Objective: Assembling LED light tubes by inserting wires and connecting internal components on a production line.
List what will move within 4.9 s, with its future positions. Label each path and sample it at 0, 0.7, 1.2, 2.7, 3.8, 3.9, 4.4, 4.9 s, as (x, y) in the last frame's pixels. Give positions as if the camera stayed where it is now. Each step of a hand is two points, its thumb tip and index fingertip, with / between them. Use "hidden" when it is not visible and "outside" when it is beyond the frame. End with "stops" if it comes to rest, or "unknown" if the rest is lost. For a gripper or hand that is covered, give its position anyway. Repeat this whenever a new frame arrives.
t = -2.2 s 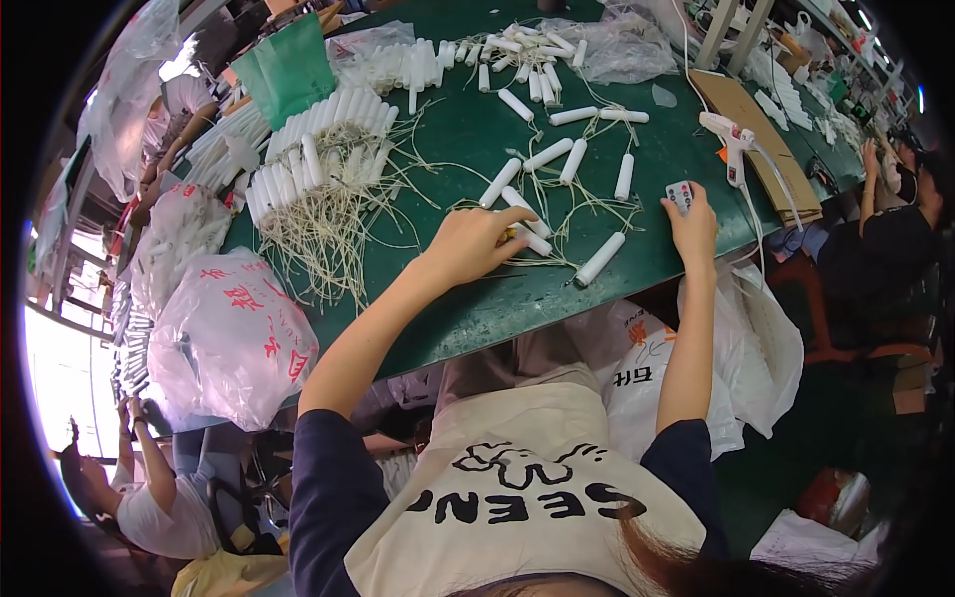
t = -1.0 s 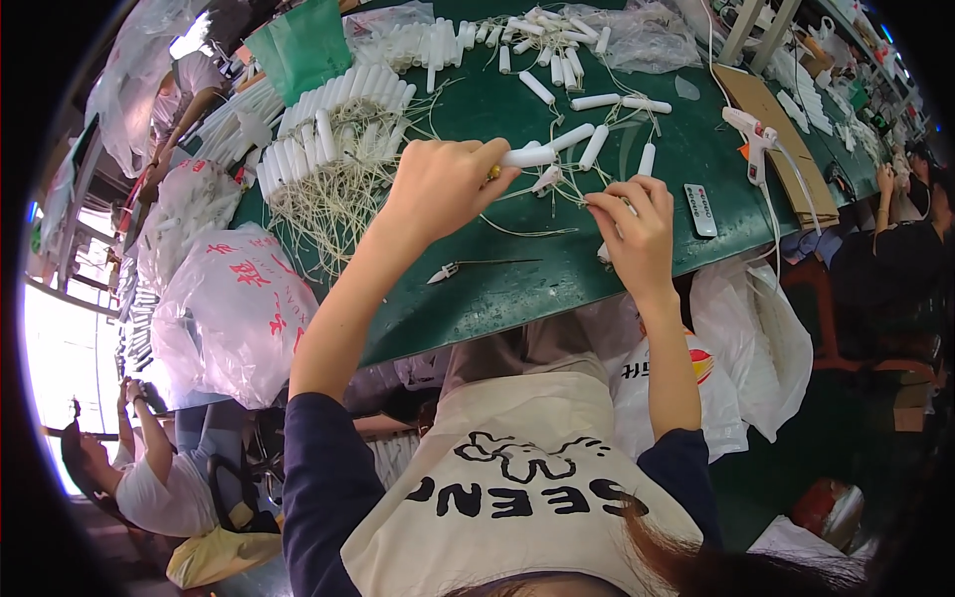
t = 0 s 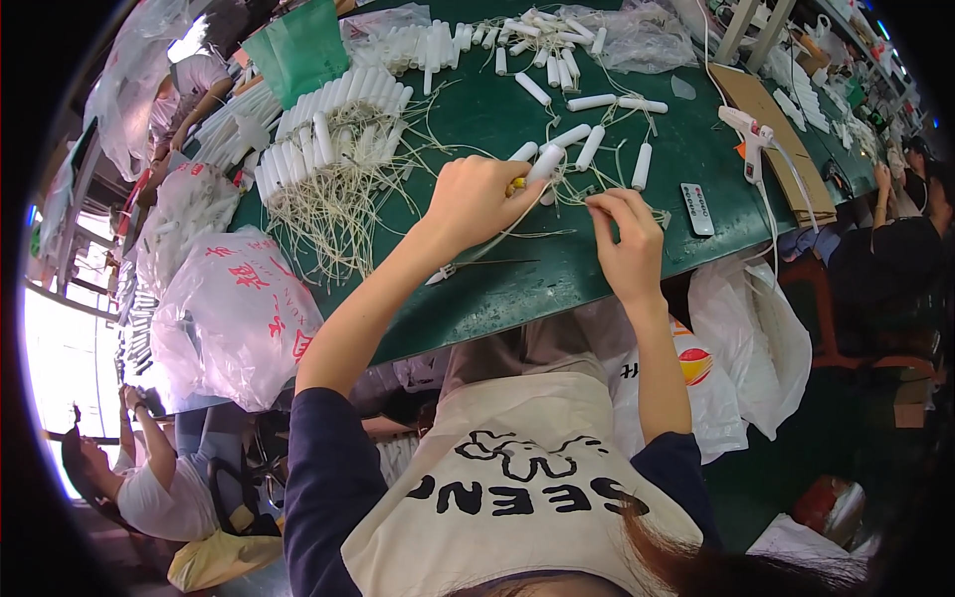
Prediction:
white LED tube with wire: (522, 154) (522, 154) (522, 154) (619, 297) (548, 309) (548, 309) (555, 305) (569, 302)
white LED tube with wire: (543, 167) (522, 181) (525, 242) (514, 212) stops
yellow batteries: (518, 182) (503, 185) (507, 212) (524, 290) (515, 284) (515, 283) hidden hidden
left hand: (542, 185)/(526, 181) (513, 193)/(508, 178) (522, 222)/(519, 207) (556, 303)/(562, 277) (524, 277)/(558, 210) (513, 264)/(548, 201) (522, 259)/(527, 219) (502, 253)/(494, 247)
right hand: (599, 209)/(598, 200) (619, 222)/(621, 216) (627, 239)/(616, 232) (624, 319)/(598, 280) (529, 326)/(540, 297) (530, 326)/(541, 296) (538, 323)/(546, 294) (553, 315)/(564, 287)

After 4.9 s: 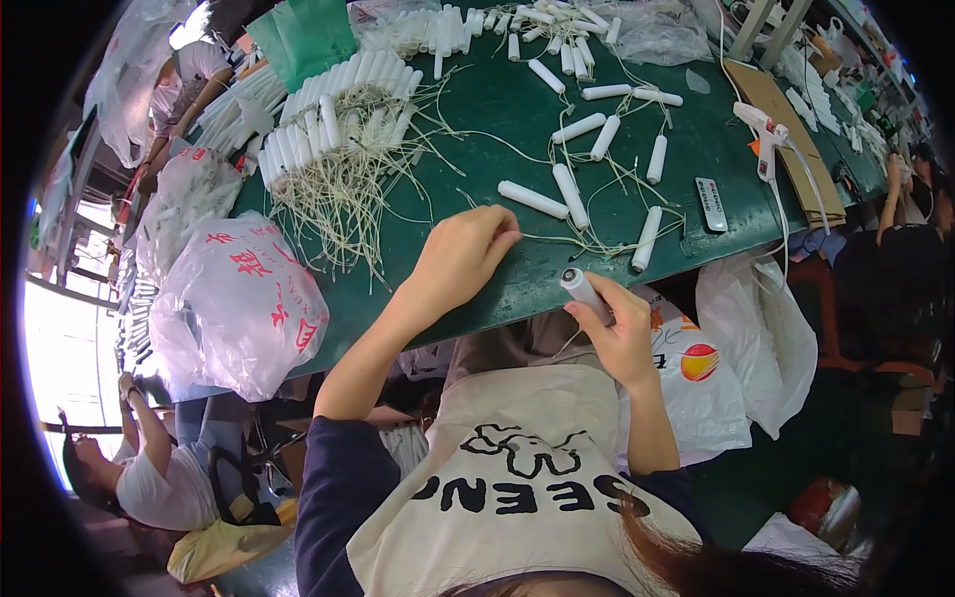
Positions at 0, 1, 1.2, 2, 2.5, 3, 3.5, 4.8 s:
small grey remote control: (710, 204) (709, 201) (708, 198) (726, 214) (699, 263) (695, 225) (695, 262) (705, 202)
white LED tube with wire: (585, 296) (565, 312) (563, 322) (558, 327) (562, 318) (558, 322) (560, 318) (583, 280)
left hand: (515, 243)/(508, 236) (547, 299)/(565, 306) (543, 314)/(561, 321) (538, 325)/(558, 330) (546, 316)/(563, 319) (539, 322)/(558, 325) (541, 318)/(560, 322) (508, 262)/(505, 256)
right hand: (568, 308)/(579, 279) (696, 205)/(707, 200) (695, 195)/(725, 197) (712, 213)/(723, 208) (710, 235)/(699, 264) (710, 195)/(700, 227) (698, 235)/(697, 267) (592, 296)/(585, 268)

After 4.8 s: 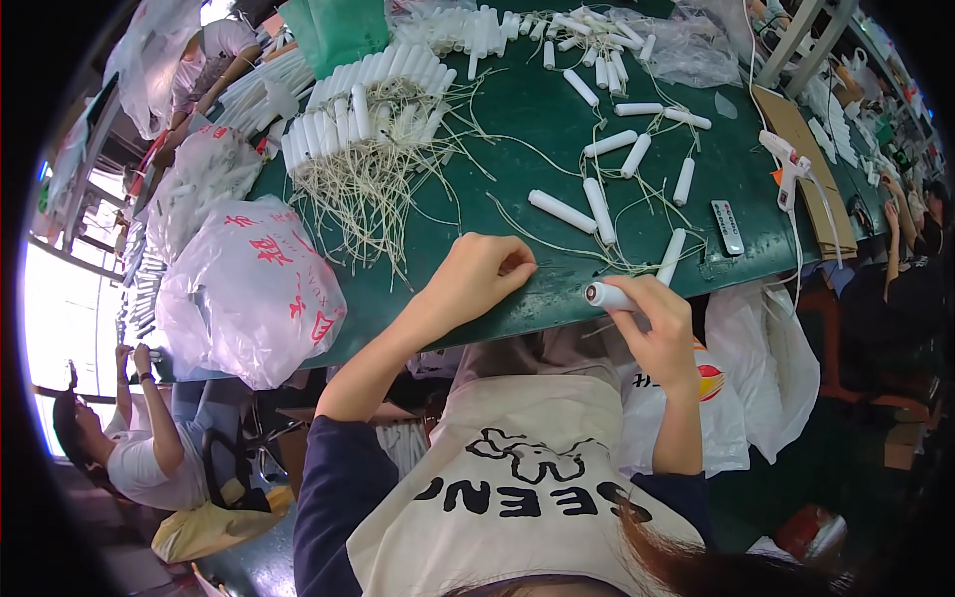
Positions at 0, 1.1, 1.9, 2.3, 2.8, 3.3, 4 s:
white LED tube with wire: (612, 297) (600, 286) (334, 94) (364, 93) (372, 104) (381, 116) (381, 116)
left hand: (534, 272)/(531, 265) (570, 244)/(567, 282) (355, 83)/(343, 111) (390, 94)/(358, 105) (404, 112)/(371, 102) (533, 184)/(527, 161) (541, 210)/(543, 191)
right hand: (614, 312)/(611, 284) (623, 297)/(612, 264) (636, 285)/(639, 275) (638, 292)/(642, 286) (640, 300)/(645, 292) (636, 297)/(640, 290) (629, 263)/(637, 248)

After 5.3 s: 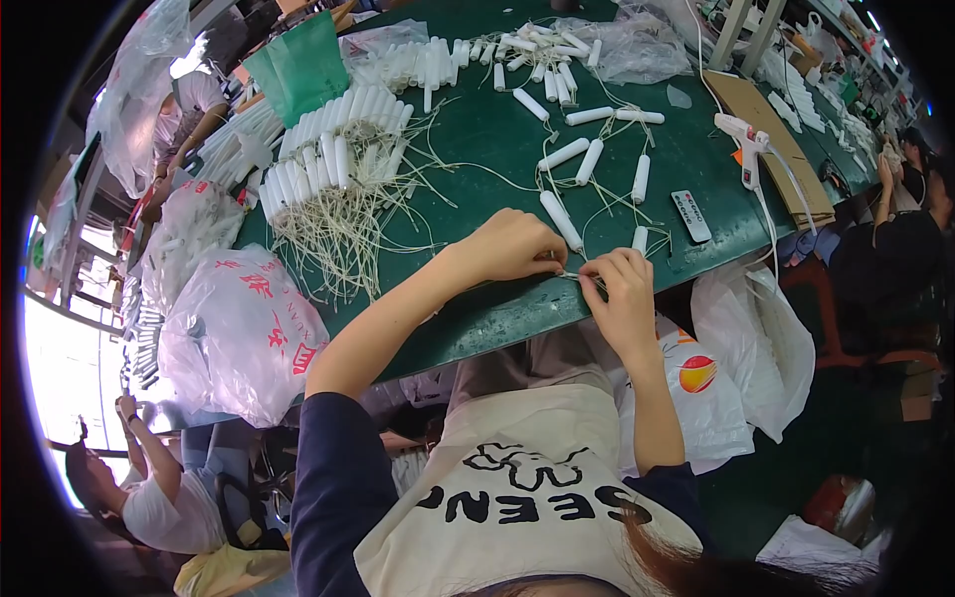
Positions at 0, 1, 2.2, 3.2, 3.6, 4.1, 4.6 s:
white LED tube with wire: hidden hidden hidden (586, 253) (630, 268) (653, 226) (652, 247)
white LED tube with wire: (561, 219) (561, 219) (561, 219) (555, 232) (538, 221) (497, 215) (497, 215)
white LED tube with wire: (639, 242) (639, 242) (639, 242) (619, 272) (592, 248) (589, 258) (589, 258)
left hand: (557, 270)/(557, 264) (553, 251)/(556, 244) (535, 268)/(552, 259) (527, 268)/(533, 260) (505, 238)/(506, 233) (482, 225)/(481, 222) (574, 285)/(580, 252)
right hand: (587, 280)/(589, 271) (582, 264)/(587, 253) (577, 268)/(573, 262) (617, 234)/(615, 227) (709, 243)/(707, 230) (712, 209)/(704, 199) (705, 205)/(702, 198)

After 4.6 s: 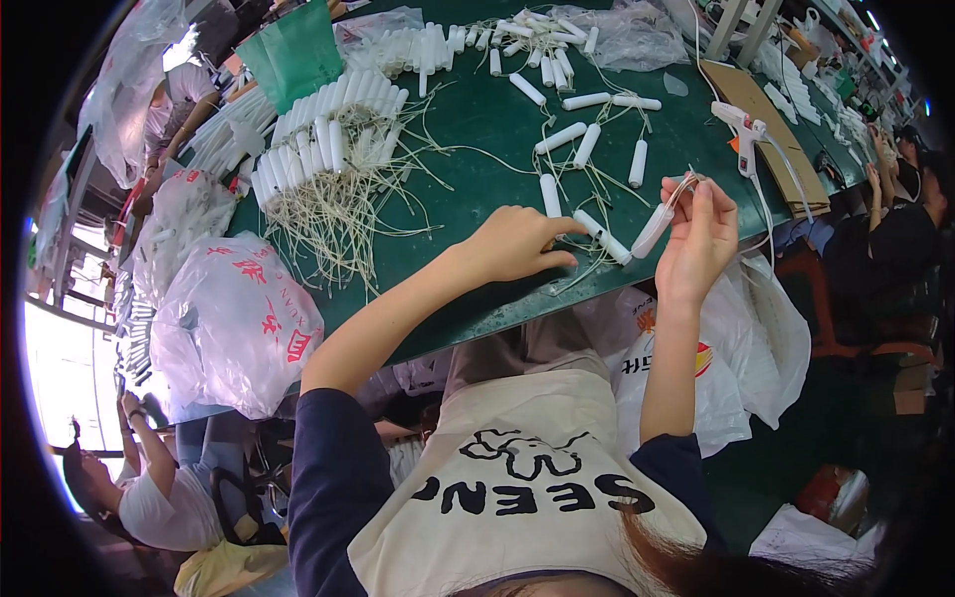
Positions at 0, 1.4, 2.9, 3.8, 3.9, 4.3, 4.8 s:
white LED tube with wire: (652, 230) (619, 291) (564, 302) (561, 309) (563, 307) (547, 314) (539, 323)
yellow batteries: hidden (549, 306) (511, 273) (514, 234) (515, 248) (518, 299) hidden
left hand: (572, 268)/(578, 235) (582, 352)/(597, 293) (505, 262)/(527, 212) (536, 245)/(539, 182) (525, 252)/(537, 191) (519, 288)/(558, 250) (525, 278)/(535, 257)
right hand: (705, 189)/(702, 182) (700, 230)/(697, 219) (570, 326)/(563, 296) (563, 333)/(555, 305) (564, 332)/(557, 304) (549, 335)/(546, 305) (543, 345)/(540, 316)

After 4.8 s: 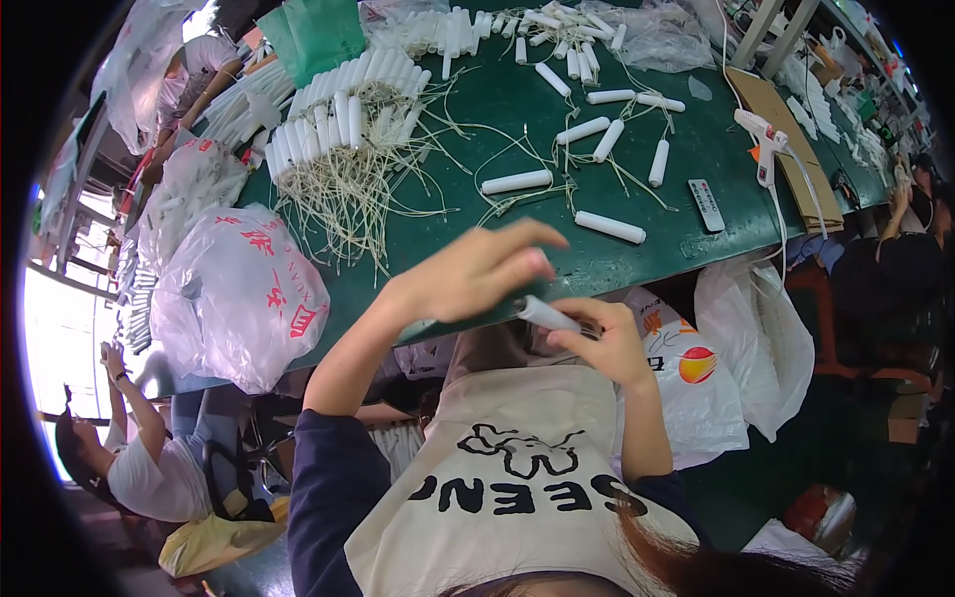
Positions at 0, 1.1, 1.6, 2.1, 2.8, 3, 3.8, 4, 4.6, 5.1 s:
small grey remote control: (706, 204) (706, 204) (702, 197) (711, 202) (670, 274) (671, 271) (689, 193) (689, 194) (692, 202) (692, 202)
white LED tube with wire: (549, 315) (570, 308) (557, 344) (556, 333) (560, 326) (558, 325) (552, 319) (557, 309) (620, 305) (605, 302)
thin metal rod with white bulb tip: hidden (538, 315) (533, 355) (518, 345) (526, 333) (526, 331) (513, 333) (515, 322) (512, 287) (509, 256)
left hand: (540, 268)/(550, 248) (561, 299)/(577, 307) (560, 343)/(570, 355) (551, 326)/(561, 340) (556, 312)/(563, 327) (552, 309)/(561, 323) (546, 306)/(557, 319) (547, 294)/(557, 310) (545, 245)/(544, 243) (580, 244)/(599, 286)
right hand: (552, 338)/(550, 309) (573, 330)/(569, 300) (697, 198)/(722, 196) (698, 200)/(723, 199) (675, 249)/(666, 277) (677, 249)/(668, 278) (696, 184)/(712, 188) (661, 217)/(668, 198) (606, 317)/(614, 294) (619, 311)/(610, 283)

